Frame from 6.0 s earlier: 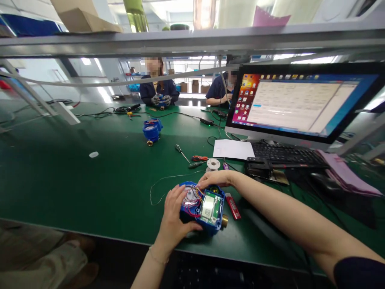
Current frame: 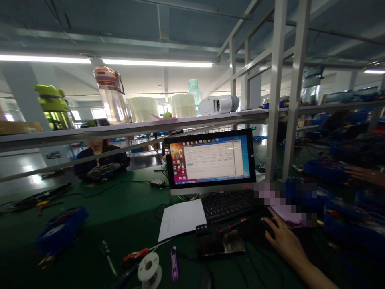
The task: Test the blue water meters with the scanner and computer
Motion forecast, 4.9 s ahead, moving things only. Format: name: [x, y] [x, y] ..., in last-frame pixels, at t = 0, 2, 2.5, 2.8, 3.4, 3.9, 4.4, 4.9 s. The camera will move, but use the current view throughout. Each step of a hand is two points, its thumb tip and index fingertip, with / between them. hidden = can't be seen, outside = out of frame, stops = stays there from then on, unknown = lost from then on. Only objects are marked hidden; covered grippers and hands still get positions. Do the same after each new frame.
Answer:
black handheld barcode scanner: [207, 280] [207, 280] [207, 280] [207, 280] outside outside outside outside
black computer mouse: [271, 227] [270, 226] [270, 226] [270, 225] [263, 234] stops
right hand: [268, 229]/[264, 219] [267, 229]/[264, 219] [267, 230]/[264, 219] [264, 226]/[264, 215] outside outside outside outside

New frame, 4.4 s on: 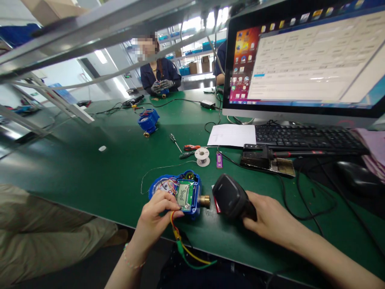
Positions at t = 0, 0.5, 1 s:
black handheld barcode scanner: [235, 199] [245, 196] [245, 196]
right hand: [250, 217]/[242, 209] [191, 198]/[190, 176] [185, 185]/[188, 180]

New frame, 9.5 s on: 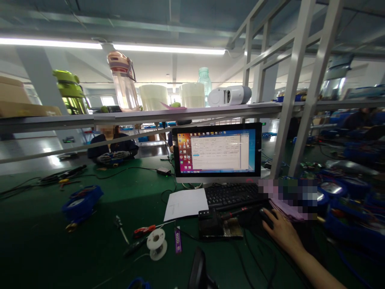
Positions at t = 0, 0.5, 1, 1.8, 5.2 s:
yellow and green test leads: hidden hidden hidden [247, 288] [238, 280]

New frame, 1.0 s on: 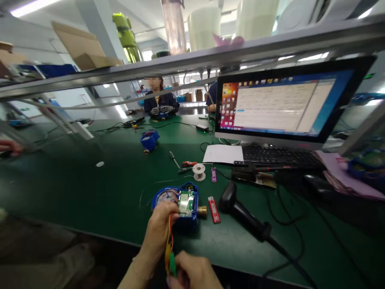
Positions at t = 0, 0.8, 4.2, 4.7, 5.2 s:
blue water meter with open circuit board: [179, 204] [176, 206] hidden [152, 131] [152, 131]
blue water meter with open circuit board: hidden hidden outside outside [213, 179]
yellow and green test leads: [170, 255] [269, 216] [263, 207] stops
left hand: [177, 214]/[178, 213] [165, 222]/[161, 184] unknown
right hand: [170, 285]/[174, 285] [266, 217]/[272, 228] outside outside [223, 175]/[217, 181]

